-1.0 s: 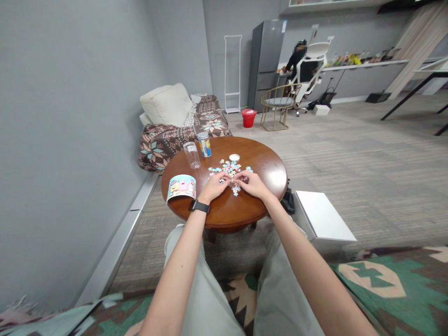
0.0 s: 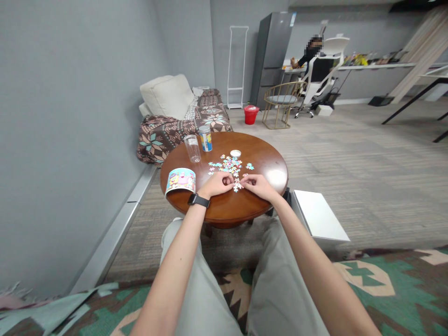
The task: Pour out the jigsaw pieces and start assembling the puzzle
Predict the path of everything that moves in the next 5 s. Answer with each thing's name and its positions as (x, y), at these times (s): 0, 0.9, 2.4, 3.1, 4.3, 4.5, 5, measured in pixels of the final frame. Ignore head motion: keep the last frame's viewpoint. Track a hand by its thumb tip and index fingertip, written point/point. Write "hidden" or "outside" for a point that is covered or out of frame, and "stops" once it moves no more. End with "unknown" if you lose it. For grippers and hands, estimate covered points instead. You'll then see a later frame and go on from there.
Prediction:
right hand: (242, 184)/(239, 185) (243, 187)/(240, 188) (248, 187)/(238, 187) (247, 187)/(238, 189) (247, 187)/(242, 192) (247, 187)/(241, 190) (251, 185)/(244, 188)

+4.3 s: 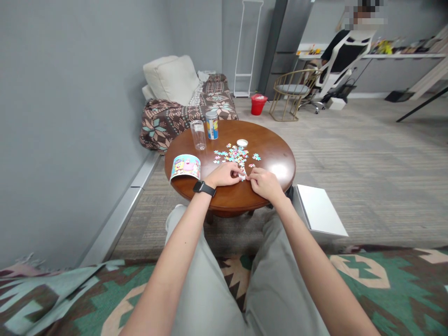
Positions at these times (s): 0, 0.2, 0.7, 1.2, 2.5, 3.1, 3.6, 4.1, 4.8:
right hand: (252, 177)/(247, 182) (253, 178)/(245, 181) (257, 176)/(249, 178) (249, 178)/(247, 177) (249, 179)/(247, 181) (251, 179)/(251, 182) (248, 180)/(249, 183) (249, 178)/(247, 179) (250, 173)/(248, 173)

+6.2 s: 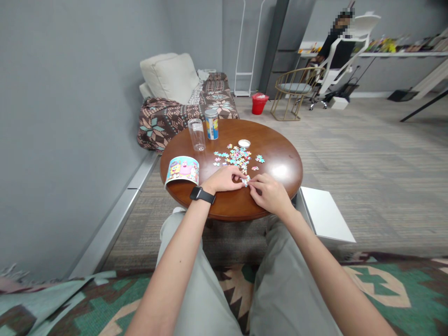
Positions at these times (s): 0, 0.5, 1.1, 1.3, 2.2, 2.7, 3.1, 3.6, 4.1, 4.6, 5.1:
pink jigsaw piece: (255, 168) (255, 168) (255, 168) (255, 168) (255, 168) (255, 168) (252, 167) (245, 171) stops
left hand: (243, 184)/(245, 183) (243, 185)/(247, 181) (243, 183)/(246, 181) (232, 167)/(236, 167) (240, 176)/(245, 174) (241, 176)/(245, 173) (241, 173)/(242, 173) (234, 171)/(239, 172) (240, 173)/(242, 172) stops
right hand: (251, 186)/(247, 190) (253, 182)/(248, 185) (251, 182)/(249, 185) (255, 179)/(252, 177) (251, 182)/(245, 183) (251, 182)/(246, 184) (254, 172)/(248, 170) (246, 172)/(245, 171) stops

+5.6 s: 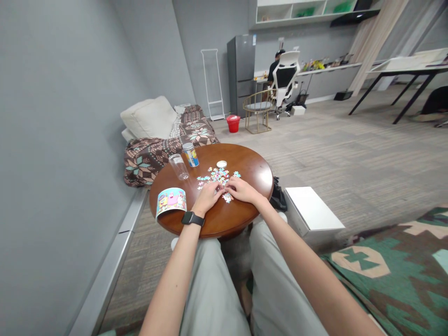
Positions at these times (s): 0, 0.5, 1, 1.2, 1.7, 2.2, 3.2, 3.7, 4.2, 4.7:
left hand: (224, 188)/(223, 192) (230, 200)/(228, 196) (229, 199)/(227, 196) (230, 198)/(228, 195) (229, 199)/(228, 196) (230, 199)/(228, 197) (231, 202)/(227, 200) stops

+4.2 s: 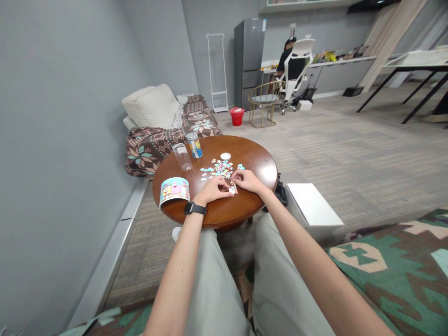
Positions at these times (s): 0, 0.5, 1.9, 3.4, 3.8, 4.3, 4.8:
left hand: (235, 195)/(231, 191) (235, 195)/(231, 191) (223, 184)/(225, 183) (216, 181)/(220, 178) (224, 183)/(222, 182) stops

